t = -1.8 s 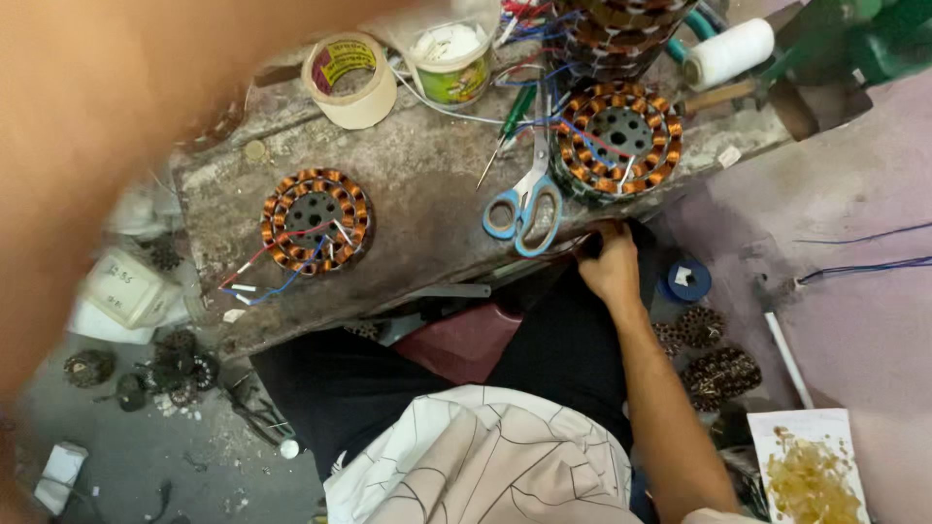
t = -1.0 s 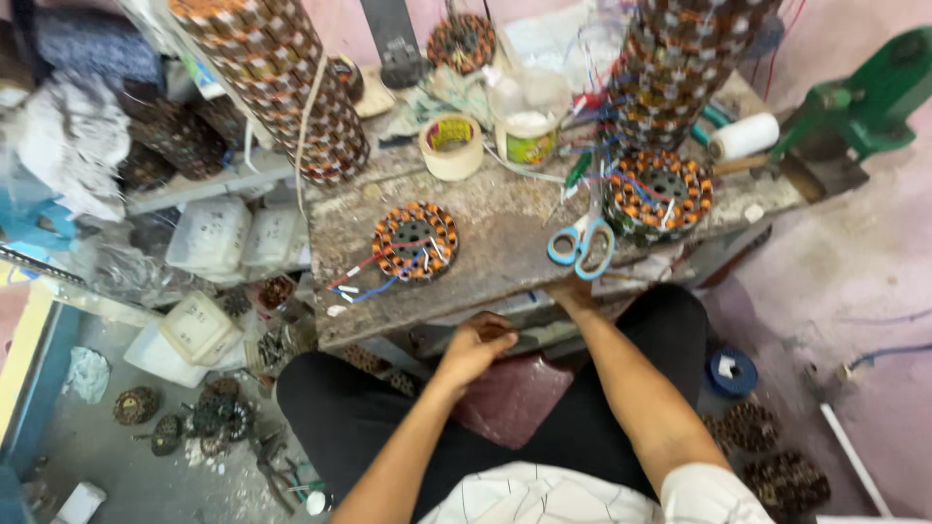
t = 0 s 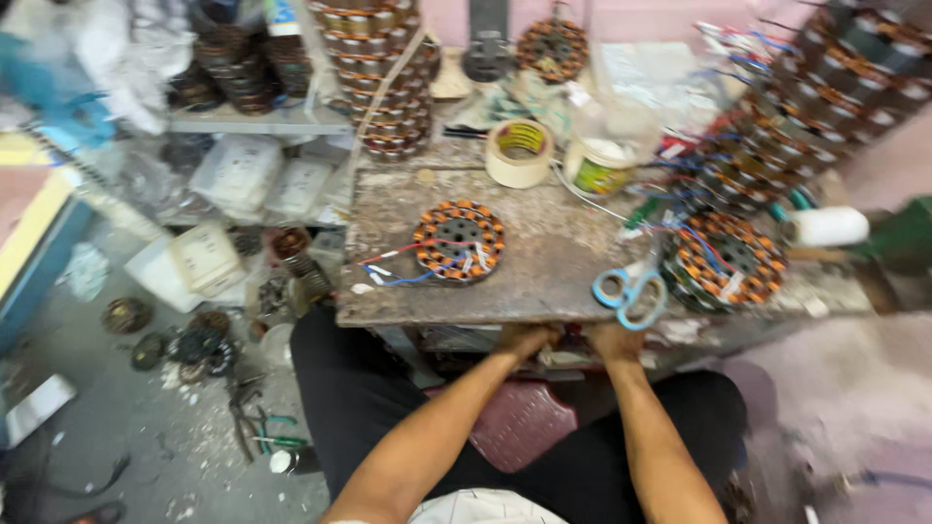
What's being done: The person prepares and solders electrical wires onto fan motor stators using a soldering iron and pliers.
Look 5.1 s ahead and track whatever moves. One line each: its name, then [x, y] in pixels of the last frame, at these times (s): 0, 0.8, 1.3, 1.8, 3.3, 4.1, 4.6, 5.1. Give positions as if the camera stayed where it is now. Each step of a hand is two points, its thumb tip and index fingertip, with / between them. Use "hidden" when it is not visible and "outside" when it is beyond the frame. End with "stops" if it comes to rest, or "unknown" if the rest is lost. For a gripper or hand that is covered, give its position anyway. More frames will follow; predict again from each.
copper-wound fan stator with lead wires: [459, 240] [459, 240] [459, 240] [459, 240] [459, 240] [459, 244] [491, 229] [497, 224]
long-nose pliers with red and blue handles: hidden [586, 403] [426, 337] [451, 301] [437, 295] [382, 293] [401, 307] [406, 309]
red-handled soldering iron: hidden hidden [756, 389] [713, 336] [505, 279] [499, 229] [548, 233] [475, 241]
left hand: [568, 331]/[564, 319] [609, 477]/[604, 458] [458, 396]/[458, 389] [453, 350]/[483, 334] [444, 333]/[438, 333] [396, 315]/[416, 319] [398, 325]/[422, 351] [404, 324]/[418, 349]
right hand: [590, 303]/[602, 285] [591, 336]/[594, 328] [751, 417]/[730, 393] [675, 357]/[654, 343] [526, 296]/[519, 277] [461, 289]/[502, 226] [488, 282]/[521, 215] [464, 275]/[465, 244]

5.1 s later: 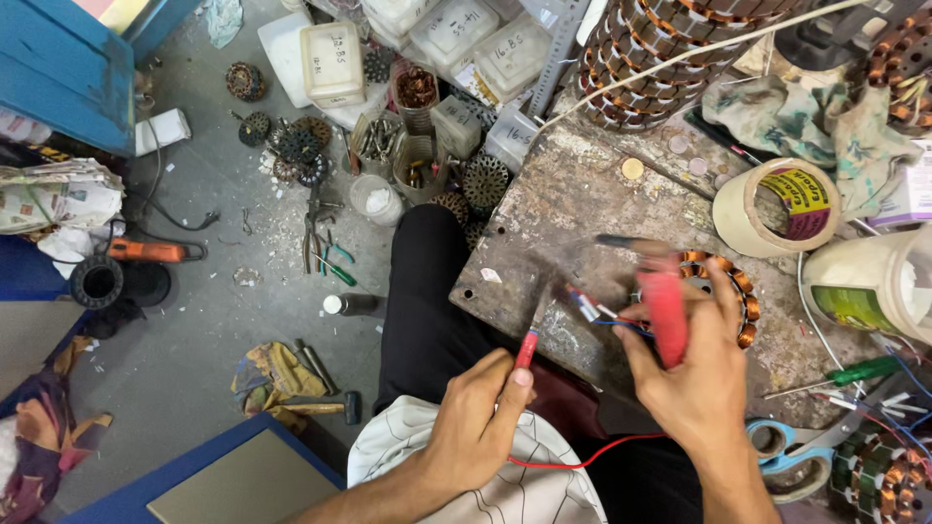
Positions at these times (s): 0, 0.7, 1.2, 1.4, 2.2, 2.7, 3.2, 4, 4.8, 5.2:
long-nose pliers with red and blue handles: [530, 339] [540, 337] [545, 341] [543, 336] [542, 321] stops
red-handled soldering iron: [666, 307] [655, 284] [656, 285] [695, 310] [826, 399] [855, 398] [829, 407] [816, 414] [854, 426] [812, 412]
left hand: [523, 370]/[520, 391] [534, 374]/[533, 392] [543, 376]/[522, 398] [538, 374]/[522, 393] [539, 357]/[521, 380] [534, 354]/[522, 380] [537, 357]/[523, 380] stops
right hand: [620, 333]/[651, 304] [628, 324]/[657, 297] [628, 322]/[654, 293] [652, 337]/[708, 315] [827, 433]/[862, 393] [858, 440]/[881, 393] [811, 443]/[852, 400] [803, 457]/[841, 407] [839, 457]/[902, 426] [797, 451]/[840, 409]

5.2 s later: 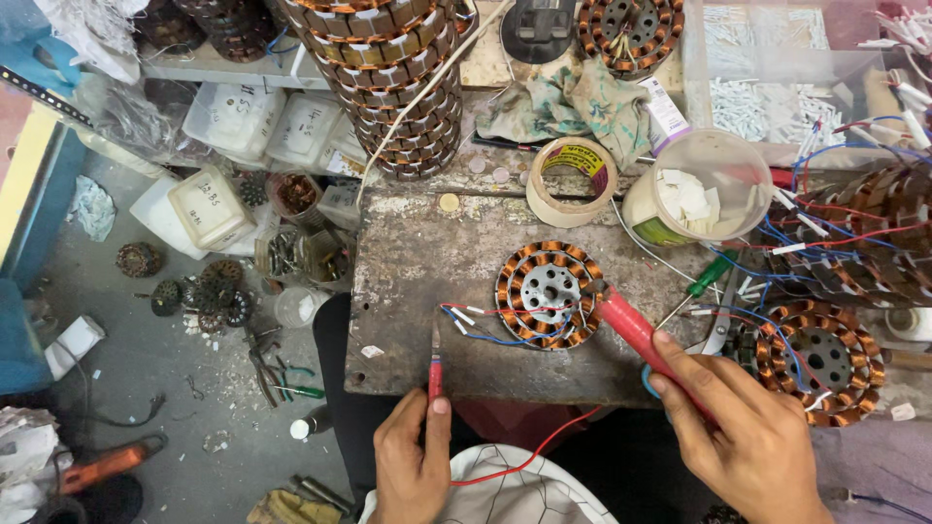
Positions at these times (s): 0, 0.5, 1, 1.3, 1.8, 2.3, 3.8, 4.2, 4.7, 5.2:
long-nose pliers with red and blue handles: [435, 361] [436, 361] [435, 362] [435, 363] [434, 362] [434, 361] [453, 330] stops
red-handled soldering iron: [648, 345] [648, 345] [666, 348] [646, 349] [646, 347] [646, 347] [646, 365] stops
left hand: [440, 398]/[437, 421] [438, 400]/[436, 424] [438, 401]/[438, 422] [438, 401]/[438, 421] [439, 401]/[439, 421] [440, 400]/[437, 426] [454, 365]/[454, 404] stops
right hand: [655, 382]/[661, 334] [654, 383]/[662, 336] [671, 385]/[692, 349] [654, 384]/[661, 342] [653, 385]/[660, 339] [653, 385]/[661, 340] [651, 398]/[661, 348] [652, 398]/[662, 350] [656, 402]/[665, 353] [647, 399]/[658, 349]

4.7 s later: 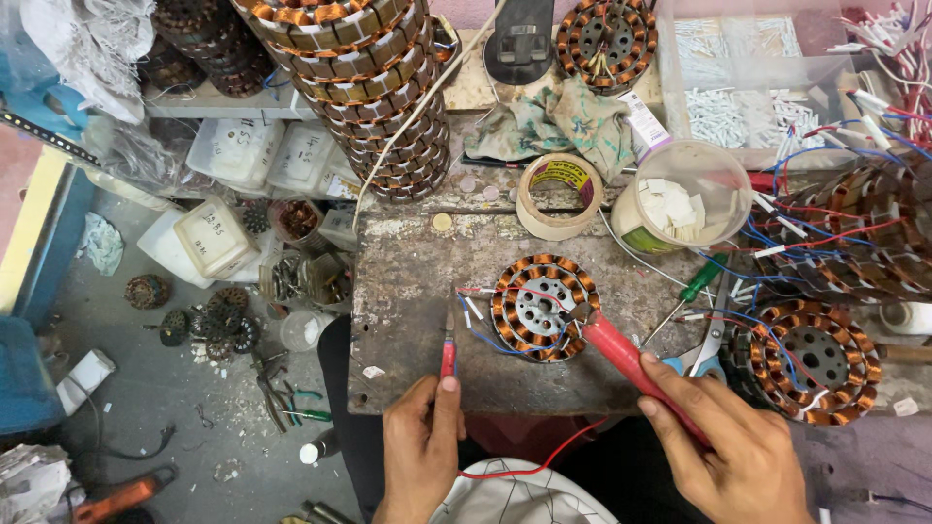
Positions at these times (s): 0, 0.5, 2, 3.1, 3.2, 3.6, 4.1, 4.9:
red-handled soldering iron: [636, 370] [633, 368] [634, 368] [631, 371] [653, 393] [656, 411] [646, 388] [648, 386]
right hand: [648, 403]/[653, 354] [640, 402]/[647, 351] [644, 404]/[651, 353] [644, 406]/[648, 361] [672, 420]/[695, 383] [662, 442]/[683, 404] [655, 419]/[667, 379] [660, 415]/[674, 374]

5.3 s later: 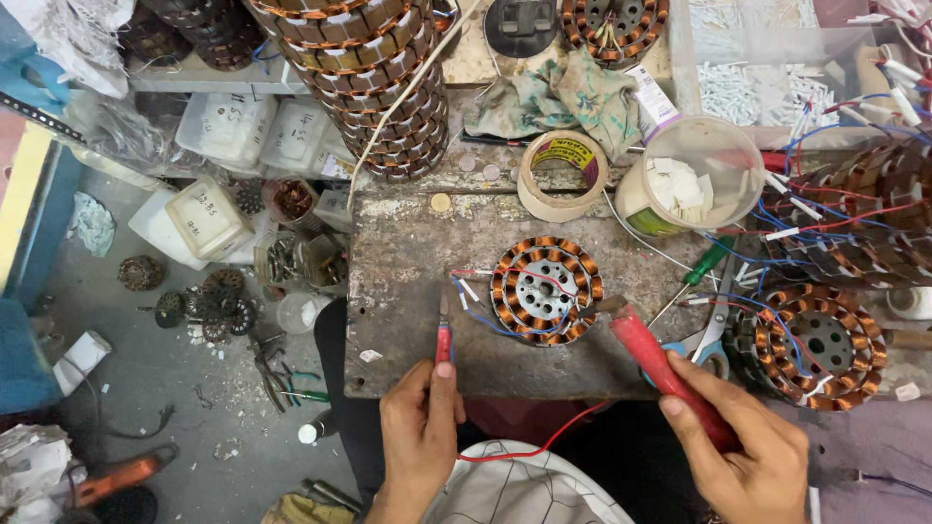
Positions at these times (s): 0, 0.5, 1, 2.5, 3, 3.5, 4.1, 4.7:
long-nose pliers with red and blue handles: [444, 327] [444, 328] [444, 328] [444, 327] [443, 326] [412, 403] [759, 480] [733, 437]
red-handled soldering iron: [660, 368] [655, 374] [658, 373] [648, 375] [659, 378] [755, 445] [779, 433] [795, 426]
left hand: [445, 364]/[452, 400] [445, 364]/[450, 402] [445, 364]/[452, 402] [445, 362]/[450, 400] [445, 363]/[452, 401] [432, 459]/[455, 424] [613, 519]/[607, 437] [553, 367]/[542, 224]
right hand: [670, 401]/[687, 362] [665, 403]/[679, 363] [666, 405]/[685, 367] [655, 406]/[669, 364] [669, 405]/[690, 370] [659, 469]/[693, 445] [741, 503]/[696, 448] [713, 429]/[723, 390]

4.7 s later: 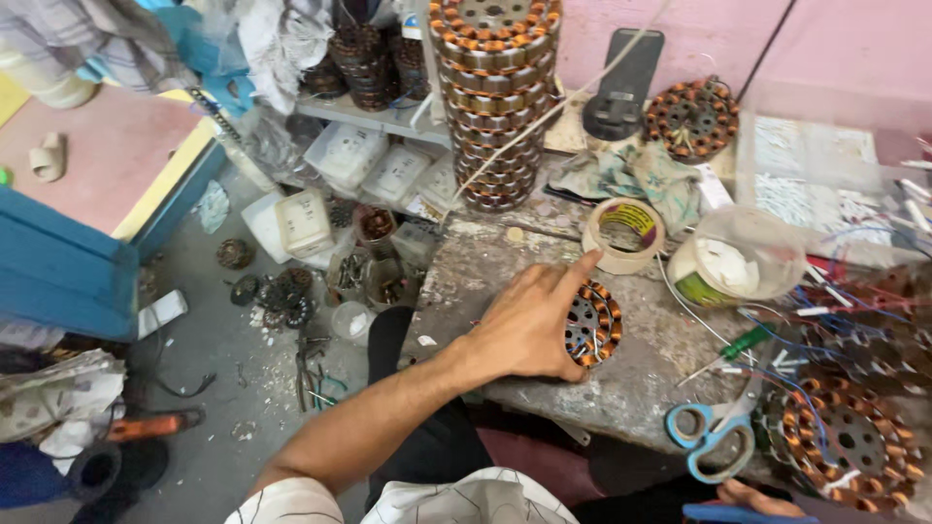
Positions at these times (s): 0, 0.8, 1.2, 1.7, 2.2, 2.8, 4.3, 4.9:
copper-wound fan stator with lead wires: [580, 320] [481, 260] stops
copper-wound fan stator with lead wires: [849, 440] [849, 440] [849, 440] [864, 459] [928, 485] [648, 385] [519, 363] [519, 363]
long-nose pliers with red and blue handles: [743, 514] [739, 481] [773, 521] outside outside [721, 504] [474, 435] [484, 428]
red-handled soldering iron: [808, 512] [809, 501] outside outside outside outside [558, 368] [587, 368]
left hand: [577, 375]/[589, 248] [481, 308]/[487, 193] [701, 415]/[765, 342] [800, 460]/outside [807, 481]/outside [615, 426]/[695, 354] [460, 454]/[480, 491] [467, 447]/[484, 486]
right hand: [723, 501]/[736, 464] [668, 450]/[720, 445] outside outside outside [663, 518]/[726, 518] [522, 391]/[538, 373] [547, 381]/[560, 389]

